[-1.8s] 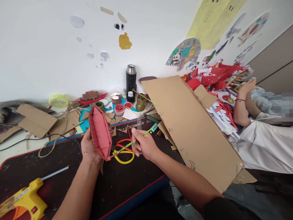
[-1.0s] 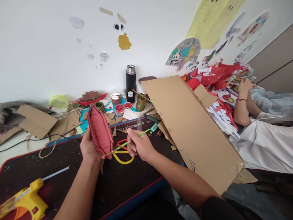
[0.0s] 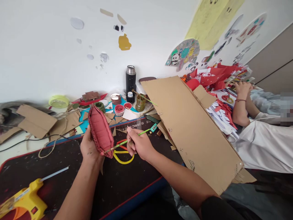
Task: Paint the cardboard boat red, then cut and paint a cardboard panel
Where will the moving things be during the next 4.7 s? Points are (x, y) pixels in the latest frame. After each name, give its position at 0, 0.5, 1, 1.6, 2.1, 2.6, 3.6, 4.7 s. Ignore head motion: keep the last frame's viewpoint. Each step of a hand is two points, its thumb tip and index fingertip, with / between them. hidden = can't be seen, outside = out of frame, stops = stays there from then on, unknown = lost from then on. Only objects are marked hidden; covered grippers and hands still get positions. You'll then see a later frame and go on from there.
red cardboard boat: (100, 131) (101, 131) (99, 131) (99, 131) (99, 132) (103, 134) (111, 139) (111, 139)
green paintbrush: (128, 141) (128, 141) (134, 144) (134, 144) (135, 143) (135, 132) (137, 107) (136, 110)
right hand: (129, 125)/(130, 140) (129, 126)/(129, 140) (135, 128)/(136, 142) (137, 128)/(137, 142) (137, 128)/(138, 142) (138, 118)/(139, 131) (139, 93)/(137, 107) (138, 95)/(136, 109)

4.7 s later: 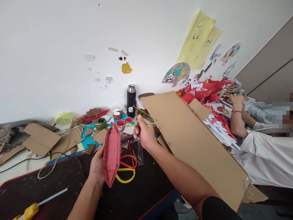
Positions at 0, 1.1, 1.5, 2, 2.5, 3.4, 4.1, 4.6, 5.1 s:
red cardboard boat: (112, 155) (110, 150) (111, 150) (112, 151) (114, 153) (112, 150) (111, 149) (103, 148) (103, 150)
green paintbrush: (136, 125) (134, 148) (135, 151) (136, 137) (136, 138) (135, 141) (136, 143) (138, 127) (132, 119)
left hand: (109, 144)/(114, 138) (107, 142)/(112, 135) (107, 142)/(112, 136) (108, 143)/(111, 139) (110, 143)/(114, 136) (106, 141)/(110, 136) (104, 140)/(107, 137) (93, 142)/(95, 140) (95, 143)/(100, 136)
right hand: (138, 113)/(137, 125) (134, 135)/(135, 148) (133, 138)/(135, 151) (134, 127)/(134, 139) (134, 127)/(135, 140) (134, 133)/(134, 144) (134, 134)/(134, 147) (135, 119)/(135, 129) (124, 114)/(126, 122)

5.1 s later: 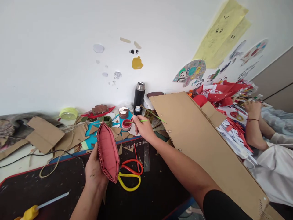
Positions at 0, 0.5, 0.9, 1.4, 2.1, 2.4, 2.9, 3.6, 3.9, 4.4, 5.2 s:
red cardboard boat: (108, 152) (109, 149) (108, 145) (109, 141) (111, 139) (109, 139) (113, 141) (117, 140) (113, 139) (98, 149) (103, 150)
left hand: (100, 144)/(106, 137) (98, 145)/(108, 134) (95, 142)/(103, 132) (95, 140)/(101, 135) (103, 145)/(101, 142) (100, 143)/(99, 145) (103, 149)/(100, 141) (109, 149)/(102, 144) (102, 146)/(100, 140) (83, 143)/(96, 136) (89, 143)/(99, 137)
right hand: (133, 114)/(133, 123) (134, 116)/(134, 117) (134, 128)/(133, 131) (126, 160)/(125, 151) (123, 148)/(122, 141) (125, 144)/(122, 140) (130, 149)/(127, 143) (132, 145)/(132, 141) (128, 148)/(127, 143) (139, 145)/(139, 149) (133, 155)/(138, 155)

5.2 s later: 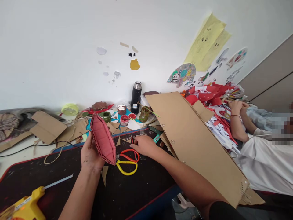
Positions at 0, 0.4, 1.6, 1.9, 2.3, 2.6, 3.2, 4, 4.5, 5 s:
red cardboard boat: (103, 139) (103, 139) (110, 143) (109, 141) (107, 140) (109, 140) (110, 141) (115, 142) stops
thin red brush with white end: (133, 140) (131, 138) (130, 151) (122, 150) (121, 147) (122, 144) (132, 122) (131, 125) (133, 125) (135, 125)
left hand: (91, 132)/(100, 127) (92, 132)/(100, 126) (102, 132)/(112, 126) (100, 132)/(109, 127) (96, 133)/(106, 127) (100, 133)/(108, 128) (102, 131)/(110, 128) (110, 133)/(114, 126) stops
right hand: (130, 146)/(135, 146) (130, 141)/(132, 143) (122, 139)/(127, 147) (124, 139)/(123, 144) (119, 150)/(118, 140) (116, 145)/(115, 142) (134, 118)/(131, 122) (133, 121)/(129, 127) (133, 121)/(129, 127) (135, 121)/(131, 127)

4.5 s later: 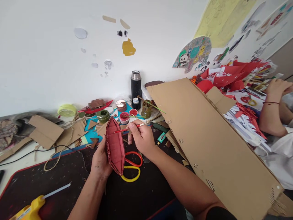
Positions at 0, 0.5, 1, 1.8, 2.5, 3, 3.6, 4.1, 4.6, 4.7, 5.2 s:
thin red brush with white end: (129, 128) (132, 128) (131, 129) (129, 131) (126, 138) (131, 131) (133, 128) (134, 128) (132, 130) (133, 129) (130, 133)
left hand: (109, 136)/(114, 127) (110, 136)/(115, 127) (109, 136)/(115, 127) (109, 136)/(115, 128) (104, 134)/(111, 130) (107, 133)/(114, 130) (108, 134)/(116, 129) (110, 133)/(117, 130) (108, 134)/(115, 130) (106, 134)/(113, 130) (103, 133)/(112, 130)
right hand: (129, 124)/(126, 129) (132, 124)/(129, 130) (131, 123)/(127, 131) (128, 129)/(124, 134) (121, 137)/(119, 142) (130, 128)/(126, 133) (133, 124)/(129, 131) (134, 123)/(130, 130) (132, 126)/(128, 132) (133, 125)/(129, 131) (130, 127)/(127, 135)

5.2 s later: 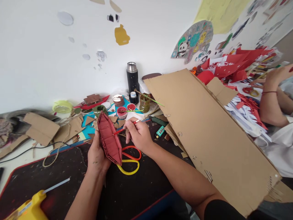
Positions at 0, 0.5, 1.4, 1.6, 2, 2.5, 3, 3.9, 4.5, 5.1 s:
red cardboard boat: (109, 138) (110, 137) (107, 137) (107, 137) (106, 137) (110, 138) (112, 139) (112, 139) (114, 141) (115, 142)
thin red brush with white end: (127, 127) (127, 128) (125, 135) (123, 138) (124, 136) (126, 129) (128, 127) (128, 125) (130, 122) (132, 121)
left hand: (99, 128)/(108, 124) (99, 128)/(109, 125) (95, 129)/(106, 125) (94, 128)/(106, 124) (94, 129)/(105, 125) (100, 128)/(108, 125) (102, 128)/(111, 123) (102, 128)/(110, 122) (104, 129)/(111, 122) (106, 130)/(113, 122)
right hand: (126, 121)/(123, 129) (125, 122)/(122, 130) (122, 126)/(122, 135) (119, 129)/(120, 139) (120, 127)/(122, 137) (126, 122)/(124, 132) (127, 120)/(125, 129) (129, 120)/(126, 127) (131, 117)/(127, 125) (132, 117)/(128, 124)

